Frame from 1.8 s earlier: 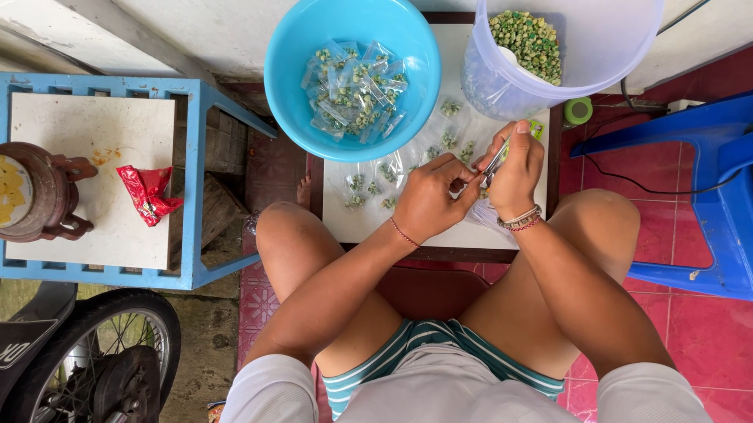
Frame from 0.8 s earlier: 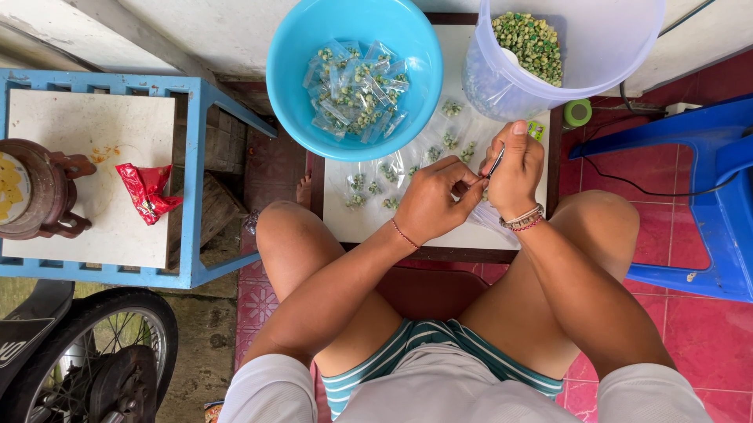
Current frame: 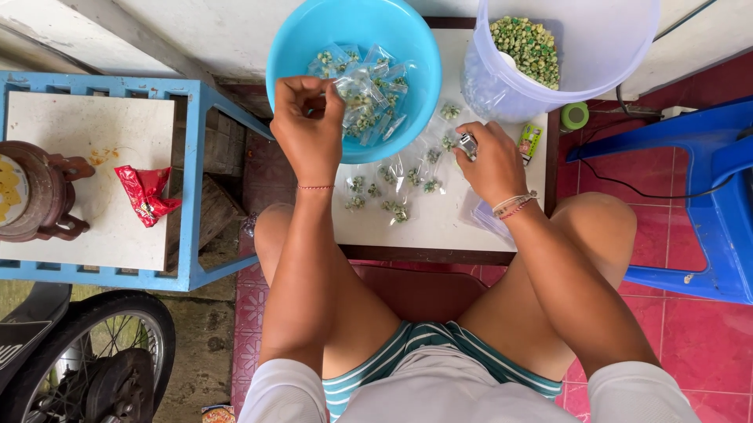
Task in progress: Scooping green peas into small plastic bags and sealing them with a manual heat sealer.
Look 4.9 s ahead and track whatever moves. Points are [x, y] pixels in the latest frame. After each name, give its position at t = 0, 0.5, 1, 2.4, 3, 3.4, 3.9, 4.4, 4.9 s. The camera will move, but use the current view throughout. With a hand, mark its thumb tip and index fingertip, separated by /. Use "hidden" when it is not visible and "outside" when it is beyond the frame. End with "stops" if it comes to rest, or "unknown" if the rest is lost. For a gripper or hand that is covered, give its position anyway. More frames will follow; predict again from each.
small metal stapler: [468, 145] [476, 134] [521, 144] [513, 146] [517, 144] [519, 142] [513, 145] [517, 146] [518, 148]
small clear bag of peas: [351, 87] [367, 79] hidden hidden hidden hidden hidden hidden hidden
small clear bag of peas: [449, 112] [453, 121] [461, 143] [453, 142] [451, 136] [455, 138] stops
left hand: [332, 88]/[322, 91] [357, 93]/[355, 79] [450, 147]/[453, 130] [439, 135]/[447, 125] [455, 161]/[444, 98] [464, 162]/[458, 112] [443, 139]/[452, 130] [439, 138]/[446, 123] [436, 134]/[444, 129]
right hand: [458, 150]/[458, 132] [467, 125]/[464, 123] [492, 130]/[494, 129] [474, 136]/[482, 130] [471, 138]/[483, 131] [480, 135]/[487, 131] [477, 132]/[480, 126] stops

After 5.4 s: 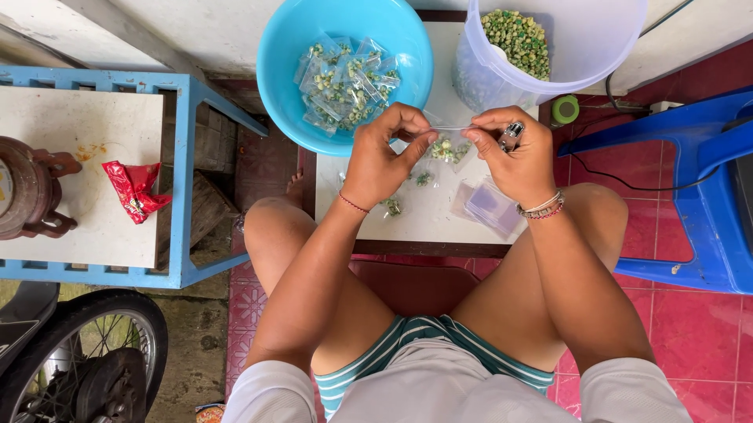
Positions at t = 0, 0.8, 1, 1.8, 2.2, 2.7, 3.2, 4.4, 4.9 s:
small metal stapler: [511, 135] [510, 135] [509, 135] [500, 139] [489, 142] [498, 138] [501, 138] [505, 135] [491, 143]
small clear bag of peas: [445, 142] [449, 139] [447, 139] [444, 131] [444, 129] [446, 140] [447, 144] [461, 155] [461, 163]
left hand: [435, 135]/[429, 126] [431, 127]/[435, 123] [431, 127]/[436, 127] [427, 129]/[434, 125] [426, 125]/[433, 127] [429, 132]/[436, 132] [429, 134]/[437, 129] [460, 155]/[460, 155] [465, 160]/[462, 162]
right hand: [469, 130]/[477, 123] [470, 130]/[478, 121] [466, 131]/[474, 126] [469, 131]/[468, 123] [472, 124]/[470, 126] [471, 137]/[470, 130] [471, 136]/[468, 128] [521, 106]/[496, 129] [517, 114]/[483, 137]

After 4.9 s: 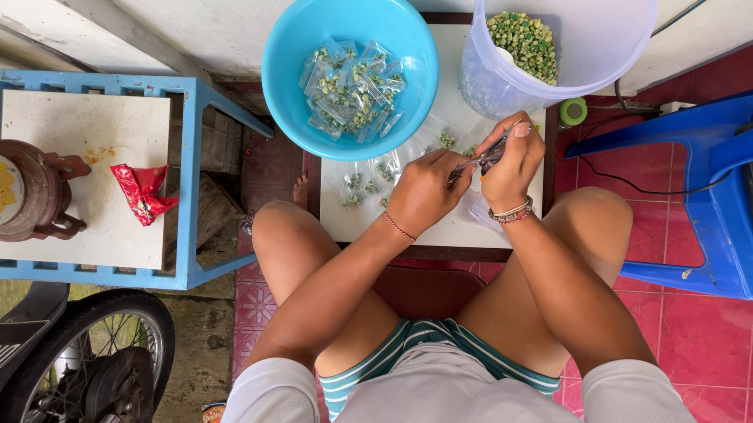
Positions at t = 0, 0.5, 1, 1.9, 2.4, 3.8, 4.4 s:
small metal stapler: [497, 149] [497, 148] [508, 145] [495, 154] [496, 152] [516, 124] [492, 143]
small clear bag of peas: [466, 169] [465, 171] [473, 171] [472, 173] [475, 178] [437, 146] [355, 78]
left hand: [470, 166]/[467, 168] [473, 169]/[470, 168] [469, 170]/[464, 166] [467, 171]/[463, 176] [472, 174]/[465, 182] [426, 142]/[427, 146] [343, 79]/[342, 74]
right hand: [523, 121]/[489, 143] [528, 113]/[490, 145] [547, 108]/[506, 141] [531, 121]/[485, 147] [527, 121]/[486, 152] [489, 113]/[488, 136] [477, 155]/[497, 137]

